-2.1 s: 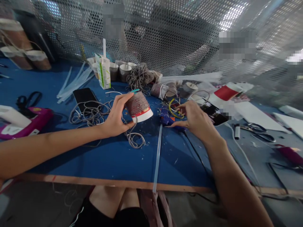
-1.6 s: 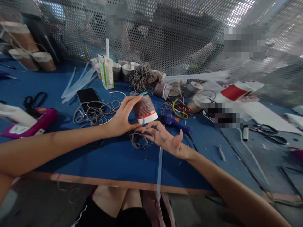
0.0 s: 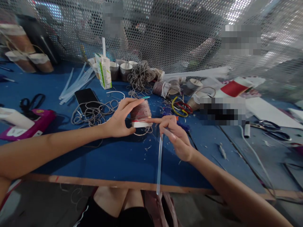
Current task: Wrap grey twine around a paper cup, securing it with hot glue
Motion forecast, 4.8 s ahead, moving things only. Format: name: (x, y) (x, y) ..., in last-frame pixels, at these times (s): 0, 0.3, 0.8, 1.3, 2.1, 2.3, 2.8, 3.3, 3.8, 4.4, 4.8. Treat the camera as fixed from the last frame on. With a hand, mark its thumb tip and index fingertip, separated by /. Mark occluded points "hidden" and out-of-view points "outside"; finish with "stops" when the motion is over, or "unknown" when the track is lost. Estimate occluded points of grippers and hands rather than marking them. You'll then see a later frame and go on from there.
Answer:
twine-wrapped paper cup: (141, 113) (141, 113) (142, 112) (144, 112) (148, 117) (149, 117) (140, 110) (139, 108) (136, 104) stops
blue hot glue gun: (173, 119) (173, 119) (173, 119) (173, 119) (173, 119) (173, 119) (173, 119) (166, 117) (189, 114) (177, 122) (178, 123)
left hand: (139, 125)/(145, 100) (140, 126)/(144, 98) (139, 123)/(142, 99) (141, 125)/(141, 95) (142, 130)/(145, 102) (142, 138)/(141, 94) (140, 122)/(140, 93) (142, 120)/(137, 95) (138, 115)/(135, 93) (142, 118)/(136, 92) (142, 119)/(137, 93)
right hand: (166, 129)/(163, 138) (180, 114)/(172, 129) (179, 107)/(174, 120) (183, 116)/(177, 128) (151, 135)/(168, 105) (151, 131)/(167, 105) (162, 126)/(170, 106) (167, 123)/(169, 109) (175, 113)/(168, 120) (156, 127)/(168, 134) (158, 127)/(168, 133)

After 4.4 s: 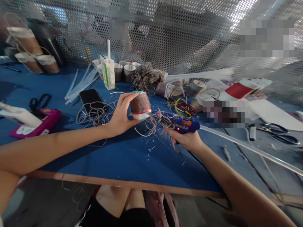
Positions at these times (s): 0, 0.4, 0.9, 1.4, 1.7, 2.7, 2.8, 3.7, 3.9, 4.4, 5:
blue hot glue gun: (182, 124) (183, 124) (184, 124) (187, 123) (189, 122) (189, 119) (189, 119) (171, 118) stops
loose grey twine strand: (146, 128) (146, 128) (146, 128) (146, 128) (146, 128) (146, 128) (146, 128) (146, 128) (148, 127) (161, 126) (172, 115)
left hand: (146, 118)/(140, 93) (146, 120)/(141, 94) (145, 120)/(140, 94) (144, 119)/(138, 94) (144, 119)/(137, 94) (142, 118)/(134, 94) (143, 118)/(135, 94) (143, 122)/(135, 92) (143, 122)/(135, 92) (142, 122)/(139, 96) (141, 118)/(134, 92)
right hand: (160, 128)/(171, 135) (161, 128)/(171, 135) (163, 129)/(171, 134) (168, 128)/(174, 132) (170, 127)/(176, 132) (171, 125)/(179, 133) (171, 125)/(180, 133) (164, 127)/(162, 129) (158, 137)/(164, 129) (175, 113)/(181, 114) (199, 118)/(187, 99)

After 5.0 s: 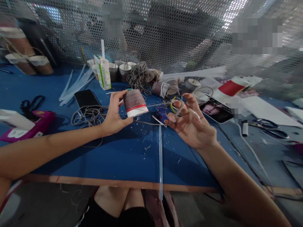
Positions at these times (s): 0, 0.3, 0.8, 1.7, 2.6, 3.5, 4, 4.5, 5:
twine-wrapped paper cup: (135, 103) (130, 99) (131, 100) (137, 109) (139, 110) (139, 112) (142, 112) stops
loose grey twine strand: (166, 113) (173, 117) (165, 129) (161, 120) (165, 123) (157, 127) (165, 130) (166, 130) (166, 132)
left hand: (137, 117)/(129, 91) (132, 110)/(120, 89) (134, 112)/(123, 89) (137, 122)/(137, 96) (136, 123)/(135, 97) (139, 125)/(142, 100) (139, 124)/(138, 99) (138, 127)/(135, 99) (139, 128)/(135, 101)
right hand: (190, 115)/(180, 97) (176, 112)/(175, 99) (185, 103)/(184, 106) (178, 114)/(175, 114) (176, 108)/(176, 103) (155, 136)/(149, 130) (172, 120)/(164, 125) (178, 107)/(172, 117) (181, 115)/(171, 125)

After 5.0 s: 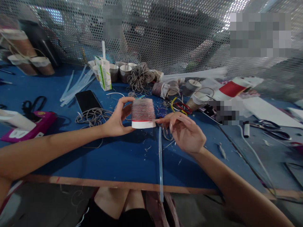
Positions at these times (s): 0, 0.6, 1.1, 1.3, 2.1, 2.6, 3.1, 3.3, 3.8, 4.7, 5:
twine-wrapped paper cup: (143, 113) (147, 120) (143, 114) (133, 100) (137, 106) stops
blue hot glue gun: (164, 115) (164, 115) (164, 115) (164, 115) (171, 118) (174, 128) (171, 129) (171, 129) (174, 128) (180, 124) (183, 119)
loose grey twine strand: (167, 133) (163, 132) (160, 131) (147, 119) (149, 131) stops
left hand: (139, 129)/(136, 102) (140, 137)/(142, 106) (141, 127)/(141, 101) (137, 115)/(124, 91) (137, 121)/(131, 95) (136, 120)/(133, 96) (138, 121)/(134, 97) (138, 121)/(134, 97) (138, 121)/(133, 97) stops
right hand: (182, 116)/(171, 126) (151, 138)/(163, 106) (152, 130)/(162, 106) (161, 131)/(154, 131) (172, 122)/(170, 117) (165, 130)/(171, 132) (165, 131)/(172, 133) (165, 131)/(173, 133) (167, 129)/(177, 133) (171, 126)/(181, 129) (173, 121)/(182, 124)

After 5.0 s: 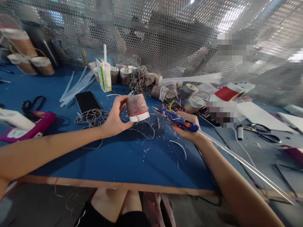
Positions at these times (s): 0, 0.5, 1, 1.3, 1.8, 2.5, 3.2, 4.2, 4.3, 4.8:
twine-wrapped paper cup: (138, 108) (139, 106) (139, 108) (139, 110) (138, 116) (139, 115) (140, 115) (147, 125) (147, 124) (144, 118)
blue hot glue gun: (180, 121) (161, 128) stops
loose grey twine strand: (148, 132) (148, 132) (144, 133) (156, 121) (147, 131) stops
left hand: (137, 122)/(131, 98) (138, 125)/(128, 95) (139, 124)/(132, 97) (136, 125)/(133, 99) (133, 126)/(136, 102) (135, 128)/(136, 103) (134, 130)/(134, 102) (138, 141)/(144, 109) (138, 144)/(143, 106) (140, 135)/(140, 101)
right hand: (171, 123)/(179, 126) (186, 135)/(167, 123) (179, 129)/(158, 134) (176, 115)/(174, 125) (178, 122)/(173, 130) (181, 121)/(177, 136) (180, 113)/(178, 124) (151, 140)/(164, 114) (151, 139)/(164, 114) unknown

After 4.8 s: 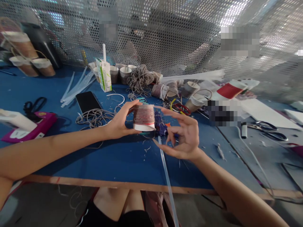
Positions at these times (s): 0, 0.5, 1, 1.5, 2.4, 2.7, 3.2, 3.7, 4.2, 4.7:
twine-wrapped paper cup: (144, 117) (143, 115) (138, 109) (135, 106) (137, 111) stops
blue hot glue gun: (163, 127) (163, 127) (163, 127) (173, 111) (172, 129) (166, 133) (164, 134) (165, 134) (171, 130) (173, 126)
left hand: (141, 134)/(140, 101) (142, 129)/(140, 100) (139, 120)/(135, 96) (134, 116)/(130, 95) (140, 123)/(137, 100) (142, 125)/(137, 99) (141, 125)/(137, 99) (141, 123)/(136, 99) stops

